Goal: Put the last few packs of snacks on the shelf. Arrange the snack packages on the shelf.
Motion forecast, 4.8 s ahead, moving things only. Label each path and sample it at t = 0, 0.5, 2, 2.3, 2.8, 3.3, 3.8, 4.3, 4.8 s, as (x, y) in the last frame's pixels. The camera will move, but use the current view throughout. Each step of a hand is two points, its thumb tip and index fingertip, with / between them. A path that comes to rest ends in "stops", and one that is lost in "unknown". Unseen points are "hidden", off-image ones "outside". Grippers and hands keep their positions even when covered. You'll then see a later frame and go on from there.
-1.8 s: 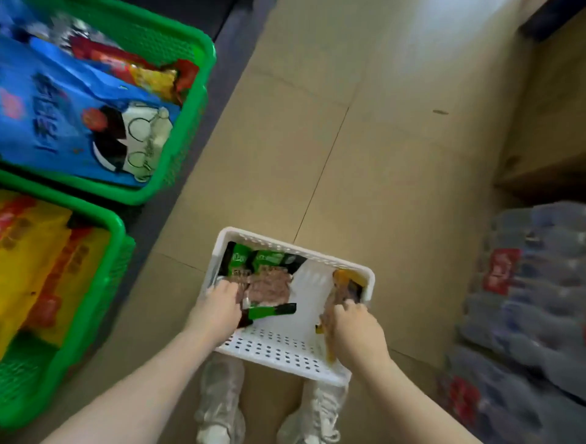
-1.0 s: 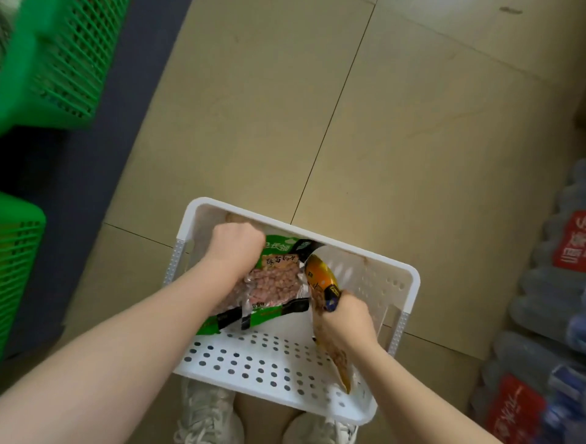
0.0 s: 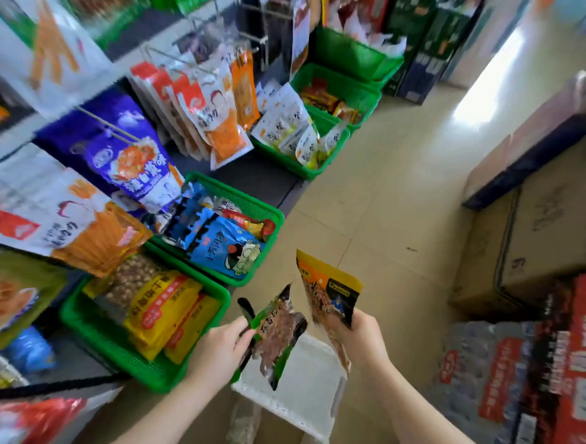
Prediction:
orange peanut pack with white label: (328, 302) outside hidden hidden hidden hidden hidden hidden hidden
right hand: (326, 316)/(325, 323) outside unknown

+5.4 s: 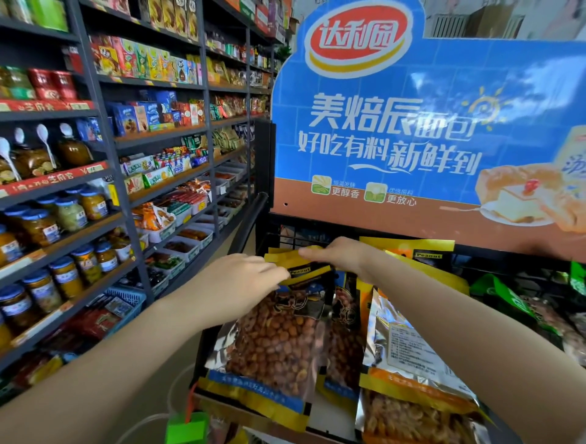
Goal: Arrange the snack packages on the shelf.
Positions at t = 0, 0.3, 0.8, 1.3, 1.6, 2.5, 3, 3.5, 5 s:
blue and yellow peanut pack: (273, 339) (283, 328) (291, 343) (282, 360) (283, 357) (311, 275) (286, 298) (286, 331) (286, 331)
blue and yellow peanut pack: hidden (303, 235) (347, 260) (340, 287) (337, 275) (328, 201) (306, 217) (307, 231) (308, 235)
blue and yellow peanut pack: hidden hidden hidden (303, 273) (303, 252) (329, 181) (324, 186) (327, 185) (331, 187)
left hand: (271, 291)/(282, 282) (289, 265)/(281, 248) (306, 282)/(289, 272) (264, 315)/(278, 316) (273, 292)/(276, 288) (284, 227)/(299, 198) (284, 222)/(281, 227) (259, 198)/(271, 176) (279, 202)/(275, 195)
right hand: (297, 252)/(315, 258) (313, 250)/(322, 250) (323, 224)/(321, 236) (325, 257)/(318, 247) (328, 234)/(329, 237) (366, 200)/(356, 193) (348, 185)/(336, 184) (366, 206)/(365, 194) (323, 262)/(335, 260)

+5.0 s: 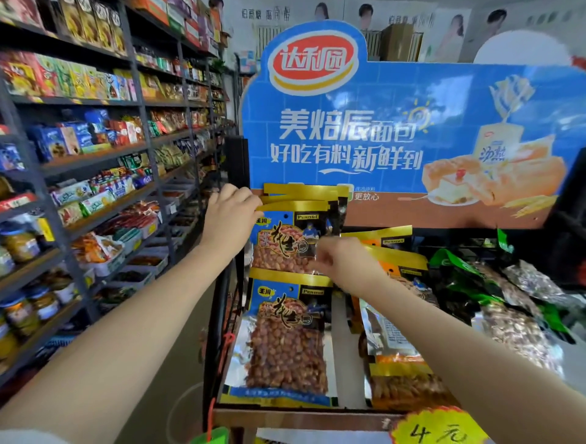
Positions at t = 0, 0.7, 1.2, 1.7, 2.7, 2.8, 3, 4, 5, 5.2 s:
orange peanut pack with white label: (398, 325) (398, 325) (398, 325) (396, 326) (425, 298) (414, 303) (423, 315) (413, 327) (404, 285) (404, 280)
blue and yellow peanut pack: (286, 339) (292, 280) (295, 314) (301, 322) stops
blue and yellow peanut pack: (288, 240) (285, 210) (291, 223) stops
orange peanut pack: (410, 389) (410, 389) (410, 389) (410, 389) (417, 218) (384, 256) (384, 256) (384, 256) (395, 216) (392, 211)
orange peanut pack: (380, 238) (380, 238) (380, 238) (380, 238) (389, 205) (385, 210) (385, 210) (385, 210) (383, 203) (381, 203)
left hand: (259, 212)/(253, 206) (253, 202)/(255, 202) (310, 246)/(315, 243) (353, 235)/(364, 225) (386, 227)/(385, 225) (407, 278)/(397, 270) (462, 400)/(412, 290) (403, 333)/(370, 310) (390, 322)/(344, 272) (390, 317)/(346, 270)
right hand: (309, 262)/(320, 258) (306, 220)/(309, 217) (378, 230)/(375, 225) (399, 280)/(395, 276) (420, 232)/(412, 221) (420, 231)/(408, 238) (425, 240)/(413, 251) (392, 265)/(394, 258) (395, 232)/(390, 212) (387, 219)/(382, 211)

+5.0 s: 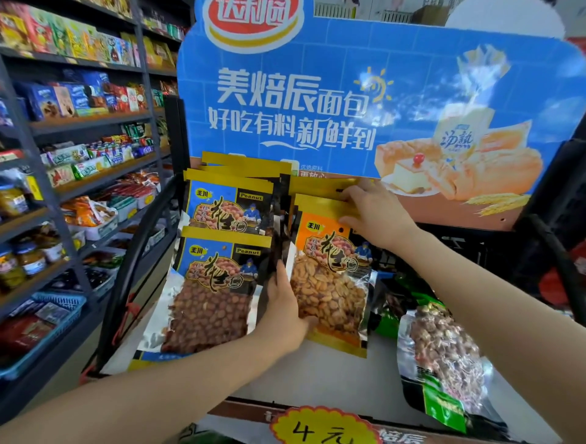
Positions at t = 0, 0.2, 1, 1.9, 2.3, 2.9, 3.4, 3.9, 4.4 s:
orange peanut pack with white label: (330, 275) (328, 269) (320, 283) stops
blue and yellow peanut pack: (212, 298) (212, 298) (214, 305) (213, 263) (214, 264) (219, 265) (219, 266) (227, 265) (224, 275)
orange peanut pack: (320, 197) (316, 191) (333, 211) stops
orange peanut pack: (320, 183) (315, 182) (338, 190) stops
left hand: (318, 313)/(279, 255) (319, 308)/(282, 254) (210, 348)/(218, 288) (220, 311)/(233, 257) (218, 313)/(238, 265) (228, 317)/(251, 258) (228, 317)/(250, 260) (236, 315)/(257, 263) (271, 330)/(286, 279)
right hand: (339, 218)/(340, 197) (331, 203)/(330, 194) (234, 246)/(242, 224) (284, 191)/(273, 178) (260, 177)/(261, 170) (252, 184)/(271, 170) (284, 166)/(291, 161) (283, 170)/(287, 173) (372, 222)/(373, 220)

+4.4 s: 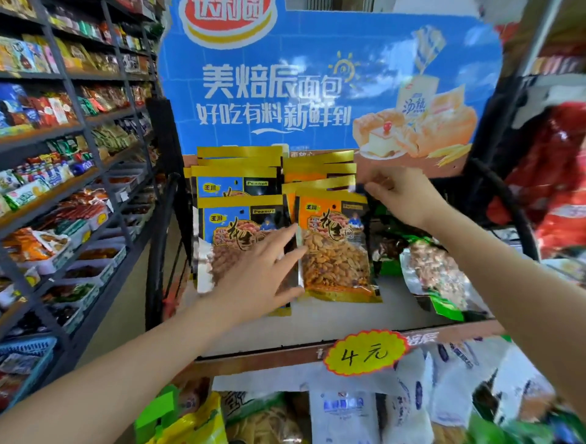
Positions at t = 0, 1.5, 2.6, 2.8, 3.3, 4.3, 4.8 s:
green and black peanut pack: hidden (454, 245) (488, 243) (512, 241) (506, 416) (459, 415) (439, 392)
green and black peanut pack: hidden (398, 217) (462, 268) (454, 265) (416, 414) (388, 375) (385, 367)
green and black peanut pack: (440, 275) (440, 275) (440, 275) hidden hidden (420, 274) (438, 267)
left hand: (304, 289)/(304, 246) (368, 174)/(361, 166) (468, 179)/(442, 199) (467, 173)/(450, 190) (437, 306)/(413, 292) (447, 311)/(414, 304) (408, 284)/(401, 285)
right hand: (366, 184)/(365, 183) (424, 222)/(406, 197) (435, 199)/(430, 204) (465, 180)/(489, 187) (441, 294)/(447, 293) (400, 233)/(407, 237) (413, 231)/(404, 237)

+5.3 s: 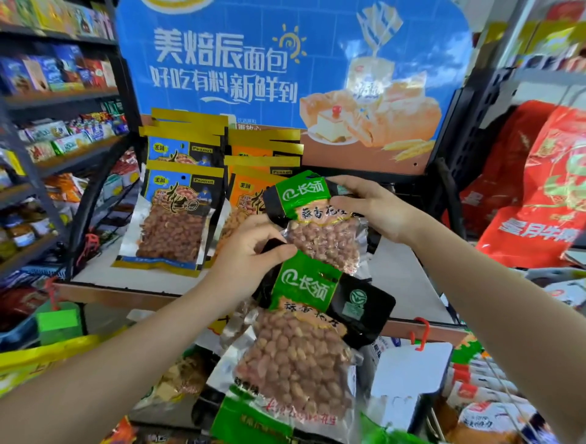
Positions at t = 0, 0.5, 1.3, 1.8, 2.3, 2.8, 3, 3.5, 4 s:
green and black peanut pack: (298, 352) (293, 333) (296, 327) (316, 337) (354, 243) (364, 245) (366, 261) (368, 264) (371, 265)
green and black peanut pack: (238, 322) hidden hidden (249, 311) (308, 230) (346, 177) (343, 186) (367, 187) (372, 190)
green and black peanut pack: (322, 233) (324, 220) (324, 220) (387, 242) (418, 181) (424, 183) (424, 183) (428, 180) (423, 174)
green and black peanut pack: hidden (362, 245) (395, 185) (408, 158) stops
left hand: (294, 245)/(289, 250) (285, 228)/(284, 235) (298, 221)/(297, 220) (318, 222)/(323, 230) (328, 148)/(325, 164) (347, 176)/(329, 164) (358, 260)/(308, 208) (360, 248)/(330, 202) (369, 257)/(319, 203)
right hand: (327, 202)/(317, 183) (356, 231)/(363, 231) (368, 198)/(365, 186) (405, 199)/(410, 202) (406, 187)/(410, 198) (377, 226)/(410, 187) (384, 219)/(401, 201) (404, 191)/(405, 200) (407, 167)/(413, 189)

